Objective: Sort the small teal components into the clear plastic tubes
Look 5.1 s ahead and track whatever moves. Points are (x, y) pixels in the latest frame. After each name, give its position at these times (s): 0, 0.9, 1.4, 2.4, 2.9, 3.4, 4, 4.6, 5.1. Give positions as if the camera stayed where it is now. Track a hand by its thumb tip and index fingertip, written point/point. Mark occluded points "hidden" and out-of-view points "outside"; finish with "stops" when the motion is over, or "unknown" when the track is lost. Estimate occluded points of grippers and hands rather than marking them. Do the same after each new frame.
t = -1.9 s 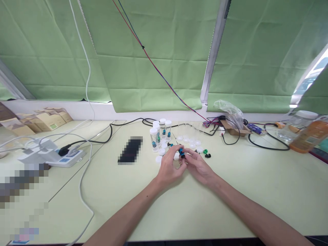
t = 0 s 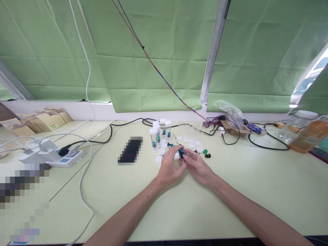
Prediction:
left hand: (181, 161)/(184, 148) (182, 160)/(185, 149) (181, 161)/(184, 148) (182, 153)/(183, 148) (182, 151)/(183, 151) (183, 151)/(183, 152) (183, 151)/(182, 155) stops
right hand: (185, 156)/(182, 152) (186, 153)/(181, 153) (184, 157)/(181, 151) (187, 150)/(183, 150) (186, 151)/(183, 153) (187, 150)/(185, 154) (184, 152)/(185, 158) (184, 152)/(184, 157) (185, 152)/(186, 163)

